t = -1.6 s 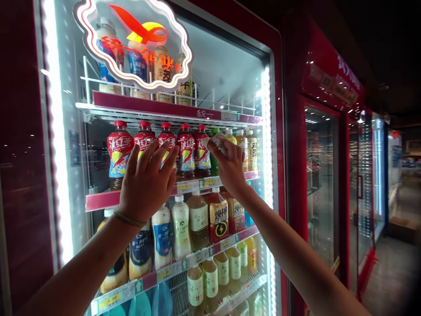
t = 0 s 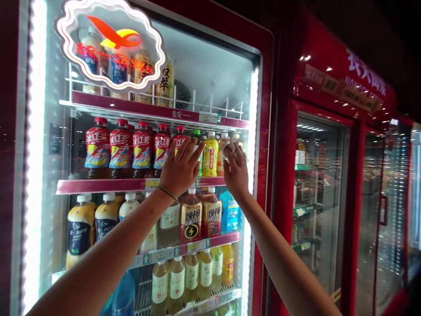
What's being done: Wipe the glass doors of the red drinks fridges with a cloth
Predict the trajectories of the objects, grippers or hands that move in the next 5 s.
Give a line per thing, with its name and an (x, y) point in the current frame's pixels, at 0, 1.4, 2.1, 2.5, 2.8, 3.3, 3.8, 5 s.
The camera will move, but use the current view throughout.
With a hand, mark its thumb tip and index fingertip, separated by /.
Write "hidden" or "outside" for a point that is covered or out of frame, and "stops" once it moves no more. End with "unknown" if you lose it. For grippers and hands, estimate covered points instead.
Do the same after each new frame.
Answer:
small white cloth: (230, 150) (266, 155) (257, 163) (244, 162) (250, 161) (242, 162) (243, 165) (240, 171)
right hand: (224, 159)/(220, 143) (256, 166)/(254, 152) (247, 177)/(247, 162) (236, 176)/(234, 160) (239, 175)/(236, 161) (234, 177)/(230, 163) (240, 178)/(237, 164) (236, 179)/(236, 164)

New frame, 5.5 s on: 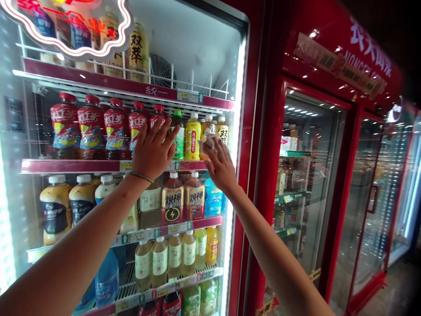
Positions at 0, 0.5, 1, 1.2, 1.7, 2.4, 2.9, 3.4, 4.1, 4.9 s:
small white cloth: (211, 145) (228, 141) (217, 142) (193, 155) (206, 149) (167, 156) (172, 150) (170, 133) (145, 149) (114, 152)
left hand: (175, 147)/(183, 126) (175, 146)/(183, 127) (172, 144)/(178, 126) (168, 144)/(174, 127) (156, 149)/(162, 130) (133, 153)/(138, 132) (123, 150)/(123, 126) (118, 149)/(120, 126) (96, 151)/(95, 127) (44, 160)/(42, 135)
right hand: (211, 160)/(208, 145) (215, 155)/(216, 137) (206, 157)/(204, 139) (196, 166)/(189, 151) (199, 162)/(193, 146) (171, 167)/(162, 152) (167, 163)/(156, 146) (164, 155)/(156, 139) (146, 162)/(131, 143) (115, 166)/(99, 147)

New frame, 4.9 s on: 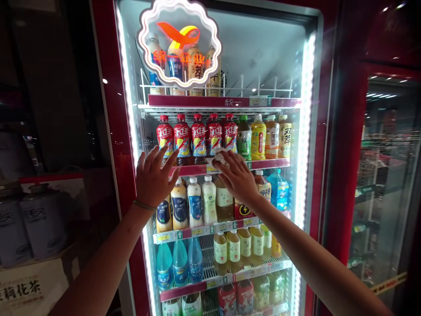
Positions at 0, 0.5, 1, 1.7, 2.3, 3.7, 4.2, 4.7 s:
small white cloth: (220, 159) (216, 144) (196, 134) (177, 147) (140, 150) (148, 164) (148, 175) (190, 176)
left hand: (177, 169)/(179, 151) (165, 170)/(166, 154) (155, 169)/(154, 155) (143, 170)/(138, 154) (138, 191)/(133, 174) (126, 202)/(123, 180) (134, 202)/(132, 181) (156, 204)/(157, 182)
right hand: (219, 170)/(210, 156) (211, 162)/(204, 147) (194, 160)/(186, 144) (178, 166)/(165, 152) (152, 164)/(133, 153) (156, 182)/(136, 172) (165, 187)/(141, 178) (190, 190)/(180, 177)

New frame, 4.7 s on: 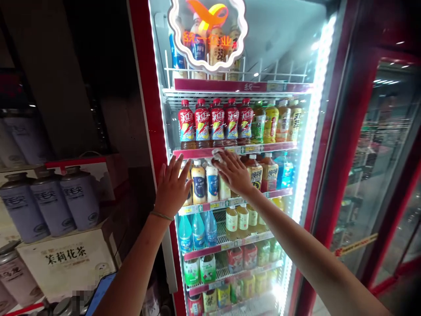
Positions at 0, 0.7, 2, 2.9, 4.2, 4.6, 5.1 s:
small white cloth: (218, 156) (246, 153) (315, 139) (313, 151) (315, 151) (325, 148) (317, 158)
left hand: (192, 179)/(192, 160) (230, 170)/(238, 151) (276, 161)/(290, 145) (276, 163)/(289, 147) (277, 164)/(286, 149) stops
right hand: (217, 168)/(209, 157) (246, 163)/(241, 151) (303, 153)/(309, 138) (306, 161)/(315, 147) (308, 165)/(310, 152) (309, 162)/(316, 149) (308, 165)/(315, 152)

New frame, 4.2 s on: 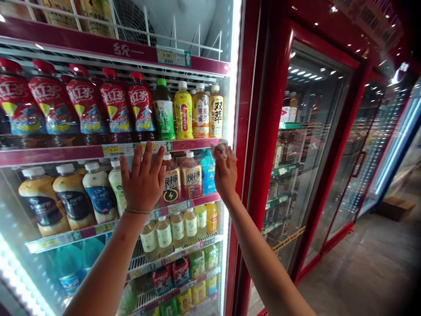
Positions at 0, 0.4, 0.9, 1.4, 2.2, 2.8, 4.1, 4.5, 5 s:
small white cloth: (221, 149) (232, 146) (226, 158) (221, 148) (217, 151) (192, 162) (177, 164) (175, 165) (176, 154)
left hand: (165, 168)/(164, 147) (165, 167)/(164, 147) (164, 168)/(164, 148) (172, 176)/(178, 158) (173, 180)/(184, 164) (164, 175)/(168, 159) (156, 174)/(160, 161) (156, 174)/(160, 161) (131, 181)/(131, 164)
right hand: (216, 167)/(213, 150) (219, 163)/(222, 147) (218, 166)/(222, 150) (217, 165)/(215, 150) (211, 168)/(207, 154) (193, 176)/(186, 164) (181, 176)/(169, 166) (177, 177)/(165, 167) (175, 172)/(161, 158)

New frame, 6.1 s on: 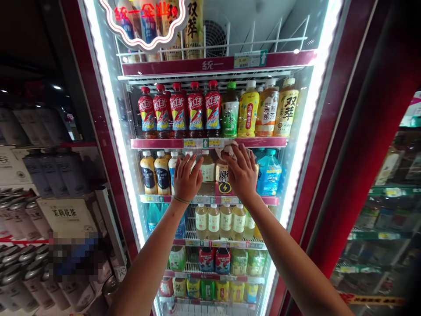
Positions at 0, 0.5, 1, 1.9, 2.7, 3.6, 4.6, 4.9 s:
small white cloth: (228, 152) (214, 152) (207, 158) (201, 148) (187, 148) (178, 157) (164, 159) (160, 156)
left hand: (198, 170)/(202, 159) (196, 169)/(198, 157) (186, 171)/(188, 159) (174, 170)/(173, 157) (170, 173)/(169, 160) (157, 169)/(152, 156) (153, 171)/(150, 159) (151, 171)/(149, 160)
right hand: (226, 165)/(217, 153) (220, 166)/(209, 155) (211, 169)/(199, 157) (201, 164)/(189, 151) (192, 164)/(179, 152) (182, 167)/(167, 154) (173, 168)/(157, 156) (170, 168)/(156, 157)

